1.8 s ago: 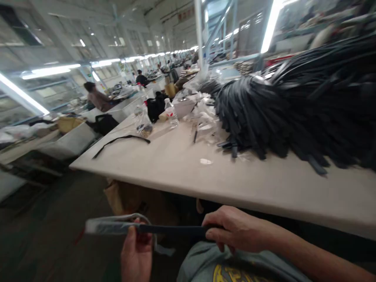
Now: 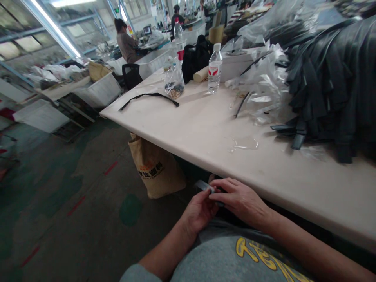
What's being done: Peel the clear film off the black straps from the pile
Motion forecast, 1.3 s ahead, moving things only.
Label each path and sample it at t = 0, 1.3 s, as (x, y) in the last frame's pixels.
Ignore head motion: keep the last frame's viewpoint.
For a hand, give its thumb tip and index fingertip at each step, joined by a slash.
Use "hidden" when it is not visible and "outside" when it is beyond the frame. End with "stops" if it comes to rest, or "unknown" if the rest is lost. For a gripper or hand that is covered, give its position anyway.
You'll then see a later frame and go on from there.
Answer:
black strap: (214, 194) (260, 192)
clear film strip: (203, 186) (262, 210)
left hand: (208, 189)/(212, 188) (230, 209)/(232, 207)
right hand: (218, 199)/(209, 201) (338, 169)/(309, 170)

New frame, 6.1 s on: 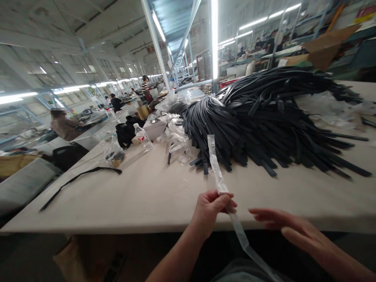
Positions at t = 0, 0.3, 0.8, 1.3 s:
clear film strip: (230, 210) (200, 196) (173, 164) (126, 188)
left hand: (229, 195)/(232, 197) (211, 210)/(210, 205) (177, 236)/(179, 233) (183, 261)/(187, 264)
right hand: (268, 212)/(246, 207) (187, 174)/(189, 180) unknown

